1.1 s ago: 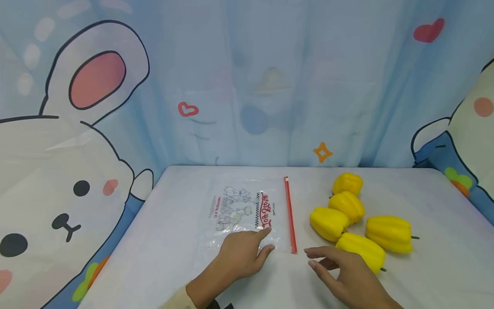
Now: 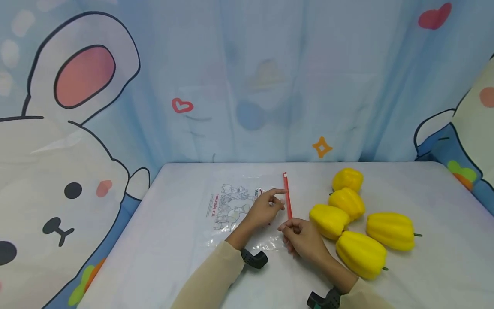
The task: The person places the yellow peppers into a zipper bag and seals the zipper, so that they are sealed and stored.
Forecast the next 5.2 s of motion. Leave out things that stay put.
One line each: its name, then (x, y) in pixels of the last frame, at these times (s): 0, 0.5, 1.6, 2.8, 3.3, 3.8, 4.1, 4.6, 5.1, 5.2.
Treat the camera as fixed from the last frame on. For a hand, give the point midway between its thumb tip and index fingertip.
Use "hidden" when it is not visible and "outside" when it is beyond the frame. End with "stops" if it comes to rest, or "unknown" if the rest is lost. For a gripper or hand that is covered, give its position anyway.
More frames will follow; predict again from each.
left hand: (298, 194) (305, 203) (299, 201) (300, 201) (296, 201) (298, 194) (295, 192) (290, 192) (282, 197) (281, 198)
right hand: (293, 226) (292, 228) (303, 220) (304, 222) stops

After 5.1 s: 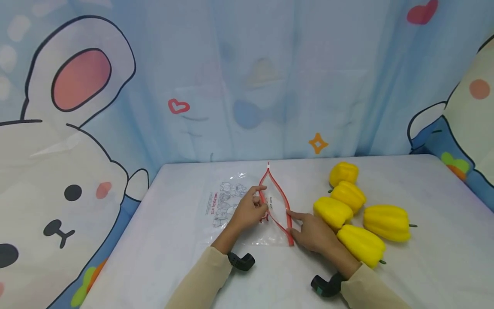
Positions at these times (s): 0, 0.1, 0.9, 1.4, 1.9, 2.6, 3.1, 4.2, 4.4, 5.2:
yellow bell pepper: (333, 212) (333, 212) (333, 212) (333, 212) (333, 212) (328, 212) (323, 210) (320, 209) (320, 208) (293, 193)
right hand: (301, 220) (301, 220) (300, 221) (310, 204) (344, 199) (339, 208) (335, 205) (331, 202) (332, 201) (316, 184)

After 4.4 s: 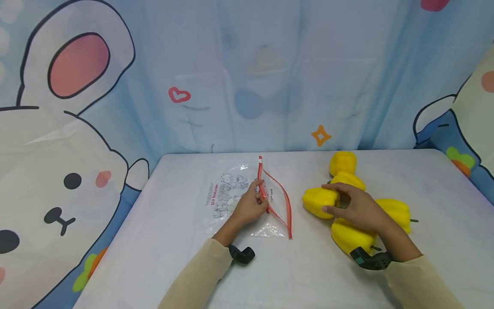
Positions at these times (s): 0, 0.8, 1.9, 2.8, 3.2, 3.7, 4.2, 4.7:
yellow bell pepper: (321, 203) (294, 186) (278, 191) (278, 192) (275, 193) stops
right hand: (333, 195) (317, 178) (299, 186) (298, 188) stops

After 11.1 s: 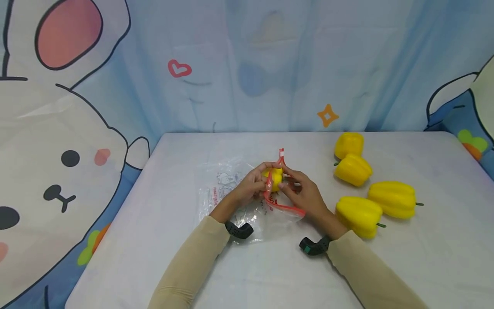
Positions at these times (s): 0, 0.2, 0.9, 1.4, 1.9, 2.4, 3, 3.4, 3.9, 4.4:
yellow bell pepper: (359, 215) (359, 215) (359, 215) (359, 215) (357, 217) (355, 216) (354, 214) (357, 212) (357, 214) (350, 208)
right hand: (293, 174) (302, 168) (320, 178) (383, 203) (376, 207) (374, 209) (376, 208) (378, 208) (379, 208) (374, 203)

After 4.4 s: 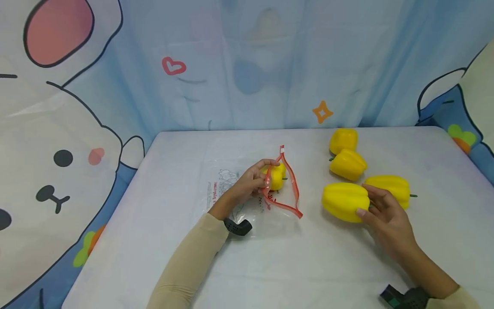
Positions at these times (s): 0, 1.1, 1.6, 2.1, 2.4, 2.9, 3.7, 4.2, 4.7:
yellow bell pepper: (273, 177) (273, 177) (273, 177) (272, 177) (267, 173) (263, 170) (261, 167) stops
yellow bell pepper: (346, 202) (307, 180) (304, 182) (302, 183) (295, 182) (289, 183) (286, 183) (285, 183) (290, 180)
right hand: (369, 197) (328, 170) (324, 172) (323, 173) (318, 176) (312, 180) (310, 182) (308, 183) (315, 179)

